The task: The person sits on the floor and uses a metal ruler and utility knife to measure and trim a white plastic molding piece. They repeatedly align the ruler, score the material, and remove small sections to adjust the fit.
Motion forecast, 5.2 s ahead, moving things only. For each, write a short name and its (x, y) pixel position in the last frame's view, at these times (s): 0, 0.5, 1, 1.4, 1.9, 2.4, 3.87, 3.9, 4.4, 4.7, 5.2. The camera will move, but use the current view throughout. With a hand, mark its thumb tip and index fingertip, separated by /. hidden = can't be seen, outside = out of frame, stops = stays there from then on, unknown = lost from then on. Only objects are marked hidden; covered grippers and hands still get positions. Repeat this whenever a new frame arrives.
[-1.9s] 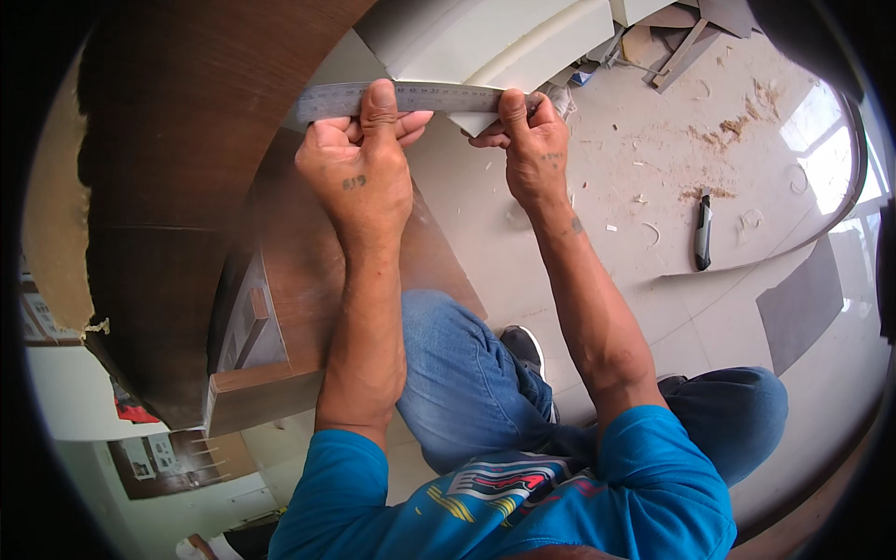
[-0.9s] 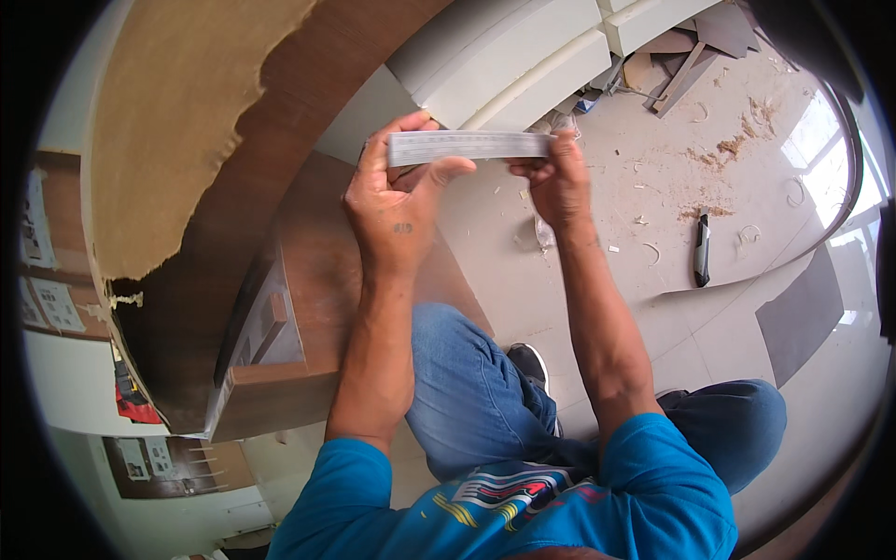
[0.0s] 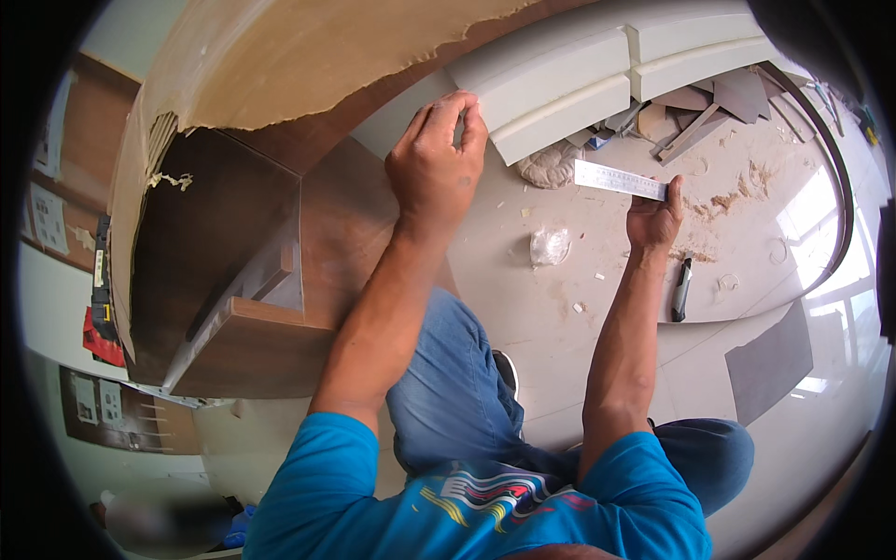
metal ruler: (624, 182) (630, 187) (607, 260) (591, 292) stops
black utility knife: (682, 288) (682, 288) (682, 288) (682, 288) (687, 274) (701, 221) (509, 128) (510, 129) (511, 127) (511, 128) (538, 139)
left hand: (474, 112)/(467, 101) (449, 99)/(436, 94) (483, 110)/(473, 101) (463, 106)/(452, 106) (480, 105)/(471, 104) (506, 124)/(455, 88) (505, 119)/(482, 84) (504, 118)/(482, 84) (502, 115)/(481, 83) (504, 115)/(481, 82) (488, 116)/(465, 86)
right hand: (684, 182)/(672, 180) (679, 186)/(667, 187) (639, 185)/(630, 198) (595, 244)/(611, 255) (667, 279)/(694, 282) (691, 226)/(707, 220) (535, 135)/(548, 108) (535, 135)/(547, 109) (530, 129)/(548, 107) (531, 129)/(547, 105) (594, 124)/(568, 108)

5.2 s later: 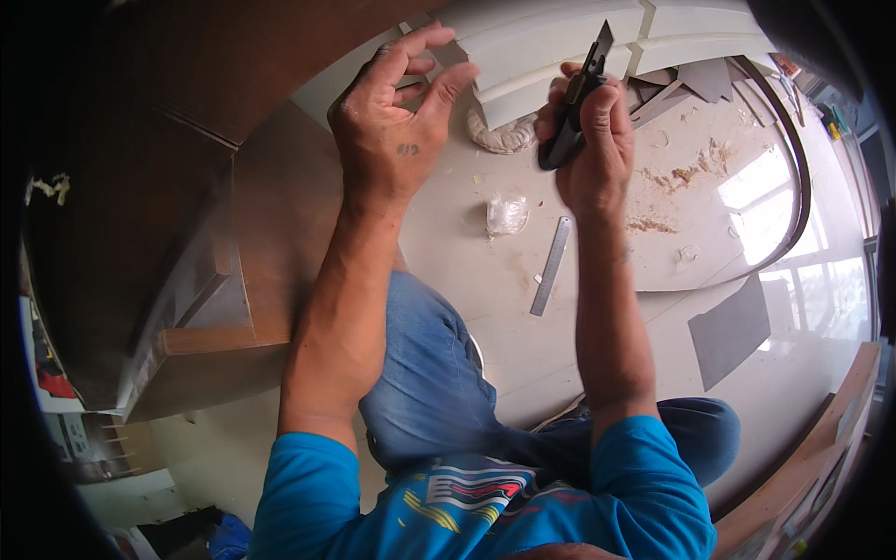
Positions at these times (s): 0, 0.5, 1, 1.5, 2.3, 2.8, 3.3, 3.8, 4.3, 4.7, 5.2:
black utility knife: (575, 106) (445, 153) (429, 96) (424, 91) (413, 171) (493, 177) (466, 180) (465, 126) hidden hidden hidden
left hand: (472, 71)/(445, 33) (477, 94)/(418, 32) (473, 77)/(435, 33) (459, 72)/(437, 39) (431, 61)/(408, 34) (466, 82)/(431, 32) (487, 80)/(425, 28) (506, 114)/(442, 27) (476, 89)/(446, 31) (472, 87)/(443, 30) (466, 89)/(441, 33)
right hand: (602, 93)/(564, 70) (476, 104)/(422, 105) (440, 85)/(405, 91) (432, 80)/(404, 87) (440, 125)/(403, 135) (539, 127)/(485, 142) (513, 130)/(462, 142) (470, 113)/(428, 112) (428, 103)/(409, 92) (422, 98)/(403, 85) (418, 102)/(405, 89)

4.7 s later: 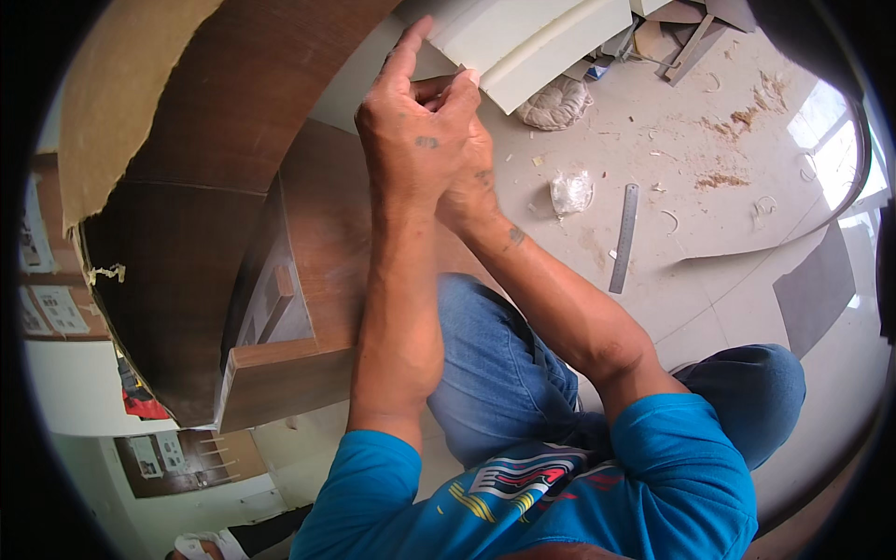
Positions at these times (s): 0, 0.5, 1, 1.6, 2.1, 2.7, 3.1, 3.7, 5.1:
black utility knife: hidden hidden hidden (495, 173) (499, 185) (538, 187) (530, 191) (537, 184) (517, 189)
left hand: (476, 77)/(430, 30) (472, 80)/(430, 33) (450, 76)/(413, 36) (482, 81)/(463, 88) (477, 87)/(481, 96) (509, 106)/(497, 81) (498, 108)/(490, 87) (498, 108)/(493, 87) (508, 112)/(501, 90)
right hand: (430, 101)/(414, 92) (428, 106)/(416, 95) (433, 103)/(408, 114) (534, 121)/(496, 141) (515, 126)/(501, 134) (518, 114)/(513, 141) (510, 117)/(507, 145) (505, 119)/(507, 146) (497, 119)/(498, 150)

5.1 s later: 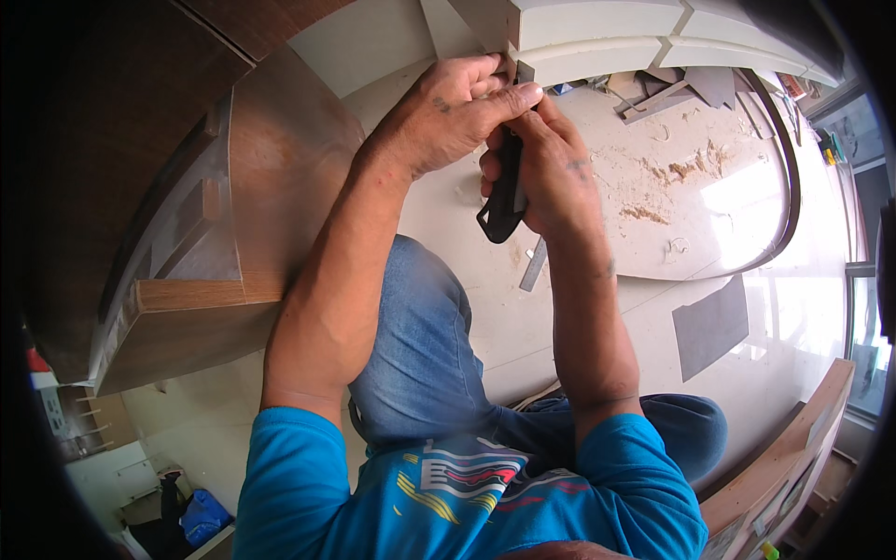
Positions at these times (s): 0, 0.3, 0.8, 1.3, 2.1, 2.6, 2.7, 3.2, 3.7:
black utility knife: (508, 165) (488, 165) (593, 133) (606, 134) (594, 154) (562, 156) (558, 157) (550, 145) (556, 151)
left hand: (542, 93)/(517, 71) (527, 84)/(516, 82) (518, 54)/(498, 82) (487, 71)/(475, 77) (516, 65)/(481, 66) (514, 90)/(487, 96) (510, 93)/(488, 96) (509, 96)/(489, 97) (489, 92)/(482, 101)
right hand: (519, 95)/(501, 123) (494, 96)/(481, 120) (622, 96)/(613, 98) (645, 101)/(621, 98) (617, 109)/(610, 120) (588, 117)/(584, 124) (585, 117)/(578, 126) (560, 111)/(543, 110) (563, 115)/(556, 120)

